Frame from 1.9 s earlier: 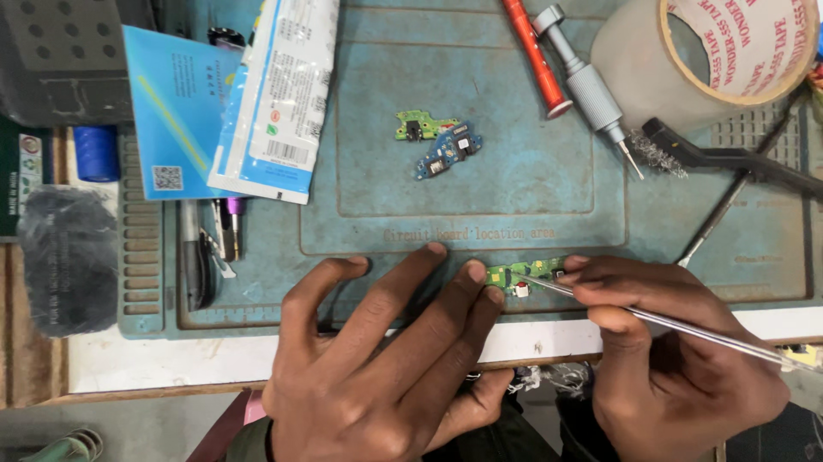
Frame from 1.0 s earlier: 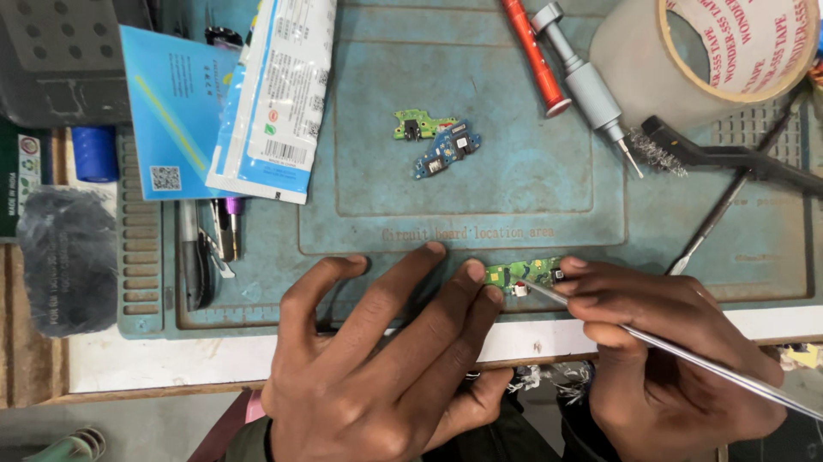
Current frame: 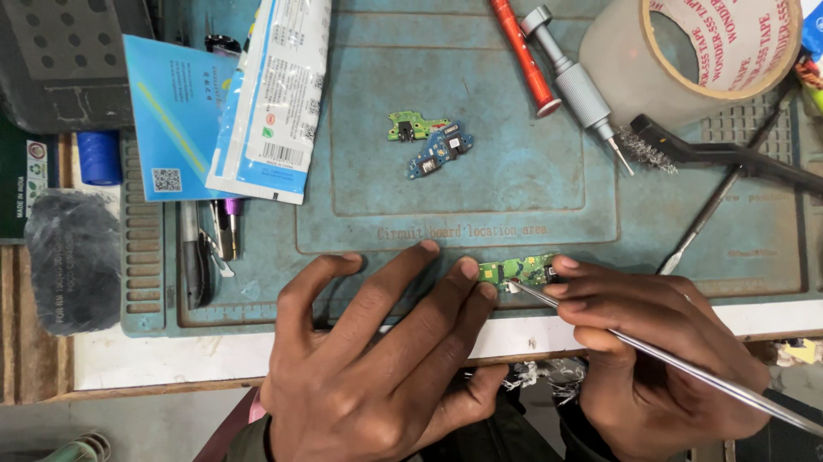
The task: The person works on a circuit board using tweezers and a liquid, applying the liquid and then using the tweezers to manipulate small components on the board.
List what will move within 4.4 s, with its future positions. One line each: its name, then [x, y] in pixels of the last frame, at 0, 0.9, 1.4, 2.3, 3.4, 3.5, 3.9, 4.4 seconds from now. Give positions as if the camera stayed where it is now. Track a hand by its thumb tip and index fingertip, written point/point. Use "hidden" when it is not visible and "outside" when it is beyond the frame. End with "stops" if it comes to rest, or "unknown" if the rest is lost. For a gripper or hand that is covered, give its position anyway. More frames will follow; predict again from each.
metal tweezers: [666, 357] [668, 352] [669, 347] [675, 348] [670, 349] [673, 345] stops
left hand: [506, 359]/[479, 297] [505, 360]/[478, 307] stops
right hand: [576, 295]/[579, 301] [595, 283]/[591, 287] [590, 295]/[588, 294] [597, 300]/[596, 294] [595, 305]/[597, 293] [598, 300]/[591, 300] [593, 300]/[591, 297] [589, 306]/[589, 300]

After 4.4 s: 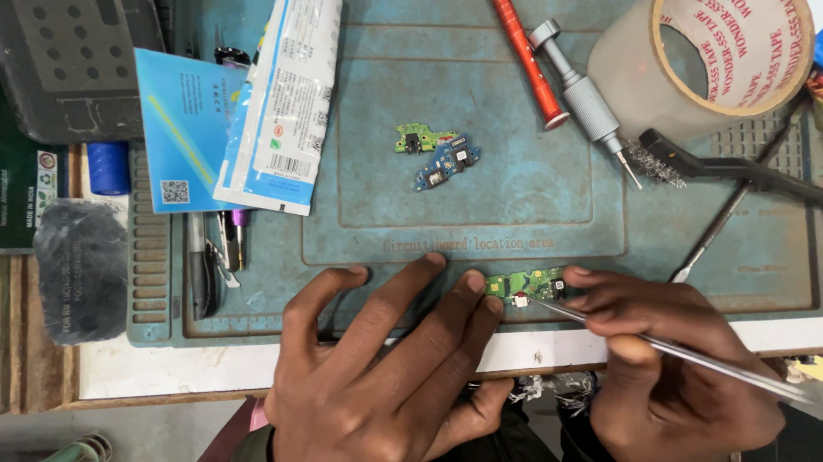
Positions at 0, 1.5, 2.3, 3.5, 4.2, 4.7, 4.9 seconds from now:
metal tweezers: [679, 352] [717, 343] [705, 341] [709, 341] [710, 328] [717, 306] [725, 311]
left hand: [508, 367]/[481, 320] [506, 373]/[497, 320] [494, 377]/[507, 312] [496, 378]/[509, 317] [489, 373]/[509, 320] [503, 379]/[516, 312] [501, 376]/[511, 314]
right hand: [595, 318]/[596, 312] [697, 341]/[685, 333] [652, 297]/[658, 293] [663, 300]/[656, 312] [664, 302]/[660, 298] [662, 281]/[655, 281] [673, 283]/[679, 290]

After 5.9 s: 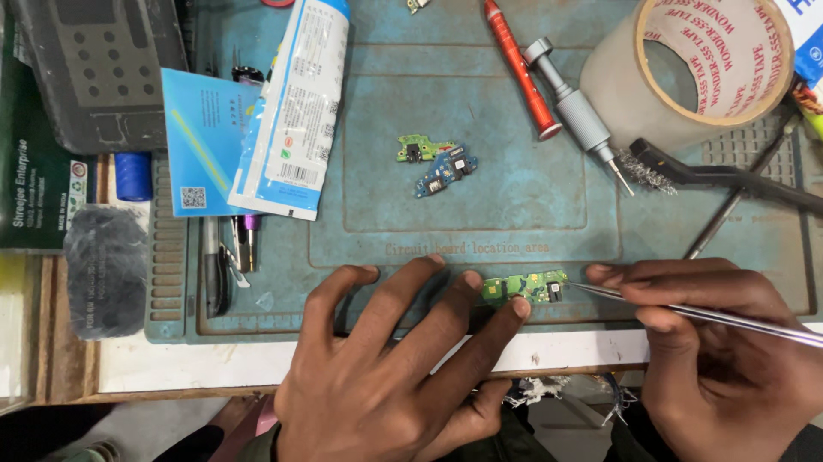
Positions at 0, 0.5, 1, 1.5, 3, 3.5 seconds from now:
metal tweezers: [705, 314] [700, 318] [701, 311] [695, 309] [691, 320] [769, 339]
left hand: [502, 374]/[511, 306] [505, 369]/[510, 306] [503, 358]/[509, 304] [491, 352]/[506, 303] [501, 379]/[497, 317] [477, 386]/[464, 318]
right hand: [658, 290]/[654, 283] [650, 293]/[646, 286] [658, 284]/[647, 292] [654, 289]/[650, 291] [657, 286]/[643, 301] [723, 283]/[721, 272]

